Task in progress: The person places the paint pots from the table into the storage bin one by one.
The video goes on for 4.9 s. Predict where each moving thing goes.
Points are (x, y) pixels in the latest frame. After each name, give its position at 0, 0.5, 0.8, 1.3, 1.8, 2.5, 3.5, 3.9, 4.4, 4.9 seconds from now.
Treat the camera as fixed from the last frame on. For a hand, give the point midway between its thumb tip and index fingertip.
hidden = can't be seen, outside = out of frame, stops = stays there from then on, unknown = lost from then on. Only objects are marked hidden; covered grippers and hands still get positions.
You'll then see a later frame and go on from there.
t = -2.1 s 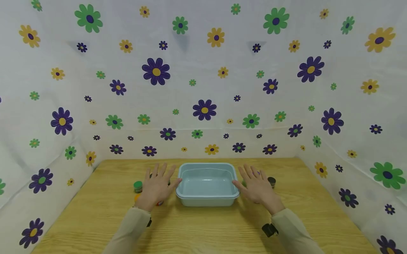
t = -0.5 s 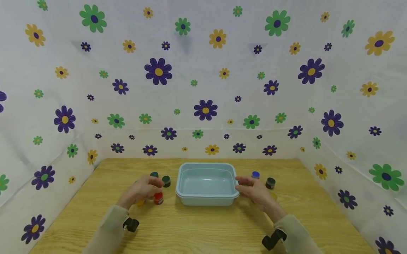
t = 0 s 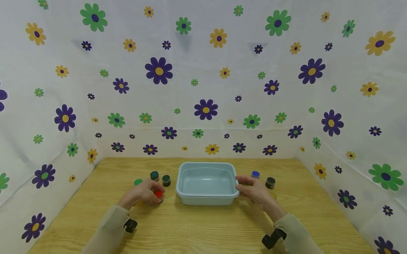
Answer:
red paint pot: (159, 197) (161, 192) (164, 186) (172, 174) (184, 166) (198, 168) (215, 173) (216, 177) (217, 181) (220, 182)
left hand: (165, 194) (167, 190) (170, 183) (178, 172) (188, 164) (202, 166) (219, 173) (219, 177) (220, 181) (223, 182)

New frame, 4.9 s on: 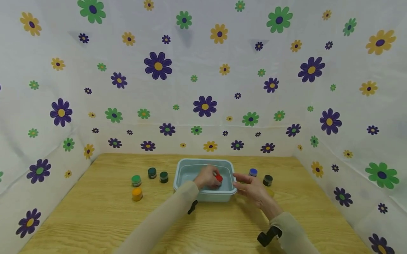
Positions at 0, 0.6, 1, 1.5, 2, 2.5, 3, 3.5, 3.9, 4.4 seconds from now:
left hand: (221, 179) (222, 177) (223, 178) (222, 177) (220, 170) (215, 169) (197, 163) (181, 160) (174, 165) (171, 171)

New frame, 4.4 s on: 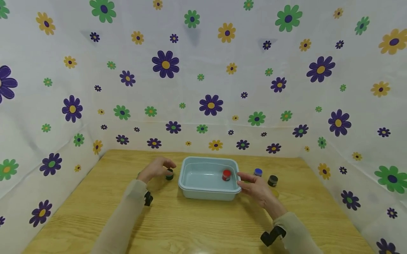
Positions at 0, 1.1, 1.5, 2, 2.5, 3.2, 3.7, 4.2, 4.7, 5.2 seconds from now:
dark green paint pot: (169, 174) (170, 172) (171, 166) (178, 159) (192, 161) (208, 169) (214, 175) (220, 181) (222, 182) (225, 182)
left hand: (176, 168) (175, 171) (177, 164) (182, 158) (196, 159) (211, 168) (217, 175) (222, 179) stops

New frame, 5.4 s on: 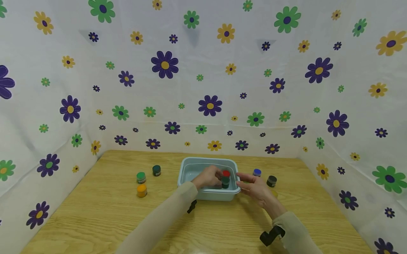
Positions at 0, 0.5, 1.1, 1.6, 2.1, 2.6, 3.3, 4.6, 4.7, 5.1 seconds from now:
dark teal paint pot: (156, 170) (156, 170) (156, 170) (156, 170) (156, 170) (156, 170) (156, 170) (162, 168) (163, 167) (168, 164)
left hand: (223, 179) (224, 178) (222, 175) (211, 172) (196, 169) (180, 164) (165, 162) (167, 166) (168, 165) (173, 162)

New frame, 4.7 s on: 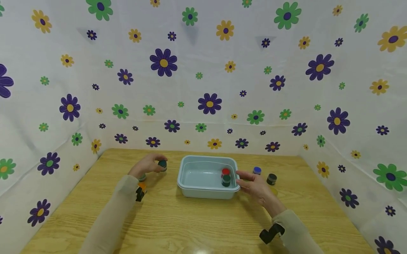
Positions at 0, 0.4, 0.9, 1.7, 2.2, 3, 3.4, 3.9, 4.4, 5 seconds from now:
dark teal paint pot: (162, 165) (167, 162) (174, 158) (184, 157) (192, 161) (205, 167) (209, 167) (212, 170) (214, 171) (215, 174)
left hand: (168, 163) (173, 160) (179, 156) (190, 155) (198, 159) (210, 165) (213, 165) (216, 169) (218, 171) (218, 172)

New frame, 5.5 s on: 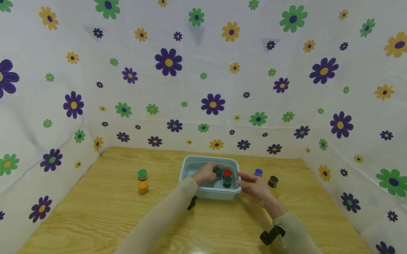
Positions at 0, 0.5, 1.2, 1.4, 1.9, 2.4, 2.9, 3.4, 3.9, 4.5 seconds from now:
left hand: (218, 172) (218, 171) (215, 164) (212, 163) (198, 161) (188, 163) (164, 170) (153, 176) (149, 186) (152, 181)

